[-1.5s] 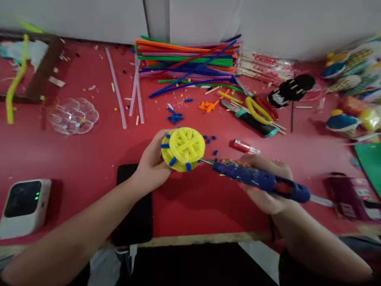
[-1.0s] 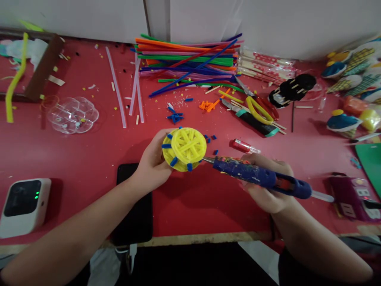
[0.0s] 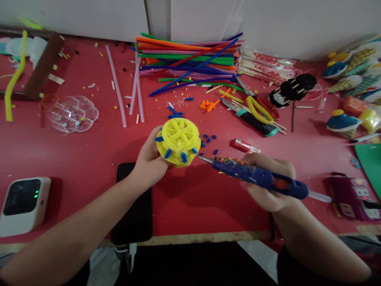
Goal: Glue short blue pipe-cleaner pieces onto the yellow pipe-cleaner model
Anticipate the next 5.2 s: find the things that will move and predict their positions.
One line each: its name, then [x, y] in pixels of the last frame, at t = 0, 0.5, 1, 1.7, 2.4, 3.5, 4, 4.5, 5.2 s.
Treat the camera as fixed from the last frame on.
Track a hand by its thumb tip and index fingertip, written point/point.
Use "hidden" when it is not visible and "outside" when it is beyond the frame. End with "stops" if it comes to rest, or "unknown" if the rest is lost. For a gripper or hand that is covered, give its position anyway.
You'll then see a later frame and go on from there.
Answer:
yellow pipe-cleaner model: [179, 142] [150, 120] [157, 122] [167, 131] [175, 133] [167, 134] [167, 134] [169, 136] [173, 153]
blue hot glue gun: [256, 176] [214, 191] stops
short blue pipe-cleaner piece: [215, 152] [215, 152] [218, 155] [197, 130] [192, 140] [184, 125] [184, 125] [186, 129] [193, 141]
short blue pipe-cleaner piece: [214, 137] [214, 137] [214, 137] [214, 137] [214, 137] [214, 137] [214, 136] [205, 137] [196, 157]
left hand: [188, 152]/[174, 137] [159, 141]/[147, 126] [166, 145]/[151, 133] [176, 145]/[162, 130] [181, 149]/[169, 127] [178, 145]/[164, 127] [178, 144]/[165, 133] [178, 149]/[165, 133] [190, 166]/[177, 144]
right hand: [247, 178]/[248, 177] [237, 178]/[219, 174] [220, 154]/[216, 158] [202, 129]/[199, 136] [196, 134]/[197, 137] [220, 134]/[219, 139] [213, 139]/[209, 141] [210, 139]/[206, 140] [202, 152]/[201, 160]

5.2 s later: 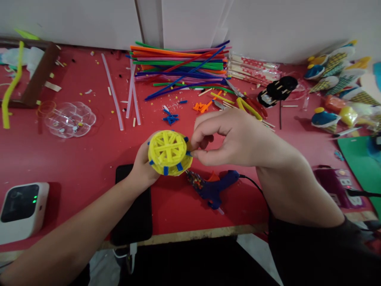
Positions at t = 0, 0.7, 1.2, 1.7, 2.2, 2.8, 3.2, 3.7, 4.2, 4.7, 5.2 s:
yellow pipe-cleaner model: [170, 153] [172, 153] [156, 129] [163, 117] [161, 113] [162, 116] [160, 116] [170, 135] [176, 143] [165, 116] [163, 116]
blue hot glue gun: [211, 188] [211, 188] [211, 188] [211, 193] [254, 168] [257, 173] [261, 178] stops
left hand: [185, 164]/[173, 145] [183, 162]/[176, 142] [168, 143]/[156, 137] [173, 143]/[162, 133] [173, 138]/[159, 131] [175, 139]/[158, 134] [171, 141]/[156, 135] [167, 158]/[157, 148] [174, 161]/[165, 146] [174, 142]/[164, 129] [173, 146]/[160, 132]
right hand: [196, 150]/[195, 157] [197, 150]/[196, 155] [226, 171]/[210, 159] [233, 194]/[219, 176] [271, 168]/[271, 156] [239, 167]/[247, 165] [225, 158]/[229, 147] [195, 131]/[195, 117] [248, 86]/[232, 106] [217, 122]/[213, 126] [190, 136]/[190, 138]

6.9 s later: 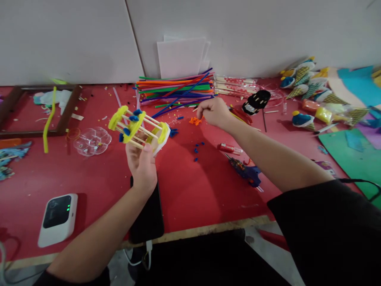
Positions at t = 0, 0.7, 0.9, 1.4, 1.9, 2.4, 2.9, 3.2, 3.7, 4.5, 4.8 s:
yellow pipe-cleaner model: [139, 130] [154, 131] [168, 134] [202, 175] [202, 174] [202, 174] [202, 174] [202, 174] [201, 173] [191, 152] [194, 153]
blue hot glue gun: [246, 172] [246, 172] [246, 172] [246, 172] [246, 172] [246, 172] [258, 175] [267, 159] stops
red lighter: [229, 149] [229, 149] [229, 149] [229, 149] [229, 149] [229, 149] [229, 149] [229, 149] [228, 145] [224, 153] [219, 155]
left hand: [150, 144]/[147, 140] [168, 146]/[154, 137] [178, 152]/[164, 140] [197, 188]/[198, 168] [194, 145]/[186, 117] [173, 110]/[179, 104] [182, 121]/[183, 125] [189, 192]/[190, 161] [200, 191]/[194, 166] [200, 175]/[184, 157] [202, 178]/[185, 158]
right hand: [199, 114]/[196, 119] [217, 83]/[193, 102] [228, 79]/[193, 108] [219, 81]/[190, 114] [222, 79]/[185, 127] [257, 150]/[242, 143] [278, 168]/[264, 164] [290, 151]/[275, 142] [227, 148]/[223, 146] [218, 158]/[225, 153] [214, 160]/[227, 161]

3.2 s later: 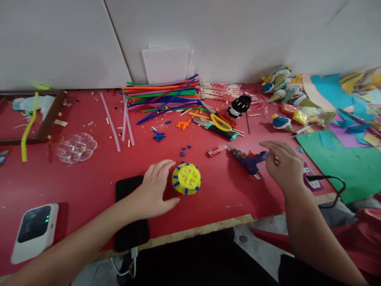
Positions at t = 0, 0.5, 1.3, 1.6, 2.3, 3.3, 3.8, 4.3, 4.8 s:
yellow pipe-cleaner model: [187, 178] [187, 176] [174, 157] [177, 158] [174, 156] [167, 152] stops
red lighter: [216, 150] [213, 148] [206, 157] [201, 159] [201, 157] [202, 152] [201, 163] [203, 161] [205, 155]
left hand: [176, 197]/[176, 166] [187, 194]/[180, 170] [184, 179]/[170, 162] [186, 182]/[170, 163] [184, 178]/[168, 160] [180, 174]/[164, 159] [180, 174]/[164, 160] [176, 171]/[164, 155] [176, 170]/[164, 155]
right hand: [268, 152]/[255, 145] [212, 152]/[208, 150] [200, 162]/[206, 157] [197, 165]/[209, 164] [197, 161]/[209, 163] [203, 159]/[196, 156] [203, 166]/[192, 159] [210, 163]/[193, 155] [206, 148]/[197, 156]

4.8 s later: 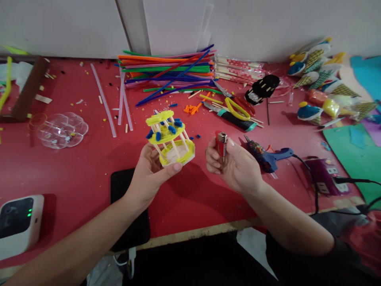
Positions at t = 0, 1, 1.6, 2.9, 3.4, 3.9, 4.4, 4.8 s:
yellow pipe-cleaner model: [170, 139] [173, 137] [183, 141] [188, 144] [183, 146] [183, 148] [184, 149] [178, 152]
red lighter: [221, 148] [219, 148] [219, 159] [218, 150] [212, 158] [210, 158] [210, 160] [219, 154]
left hand: [183, 164]/[167, 145] [175, 159]/[167, 142] [184, 173]/[167, 142] [188, 172]/[175, 144] [183, 167]/[176, 147] [183, 165]/[172, 147] [182, 162]/[176, 148] [177, 161]/[168, 150]
right hand: [225, 138]/[210, 148] [220, 144]/[216, 149] [212, 166]/[212, 163] [212, 156]/[213, 160] [207, 162]/[211, 163] [205, 163]/[209, 163] [205, 162]/[210, 161] [209, 158]/[213, 159]

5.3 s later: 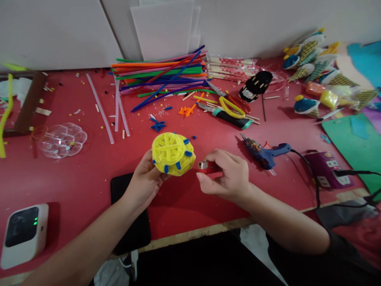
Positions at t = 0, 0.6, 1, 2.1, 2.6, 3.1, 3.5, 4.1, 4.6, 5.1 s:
yellow pipe-cleaner model: [173, 154] [175, 155] [176, 156] [181, 144] [178, 149] [178, 151] [177, 151] [176, 152] [176, 158] [175, 159]
red lighter: [205, 165] [205, 162] [206, 162] [212, 153] [210, 168] [210, 159] [208, 160] [209, 155] [206, 163] [205, 165]
left hand: [175, 163]/[166, 152] [174, 162]/[169, 153] [174, 163]/[168, 152] [174, 168]/[159, 153] [177, 170]/[162, 156] [176, 166]/[162, 158] [175, 166]/[162, 158] [173, 164]/[161, 154] [172, 162]/[167, 152] [168, 160]/[167, 151]
right hand: [197, 172]/[205, 170] [200, 167]/[202, 167] [202, 165]/[207, 166] [192, 159]/[193, 157] [190, 170]/[192, 169] [204, 164]/[209, 162] [204, 168]/[204, 166] [205, 161]/[208, 160] [202, 170]/[205, 169] [203, 169]/[204, 168]

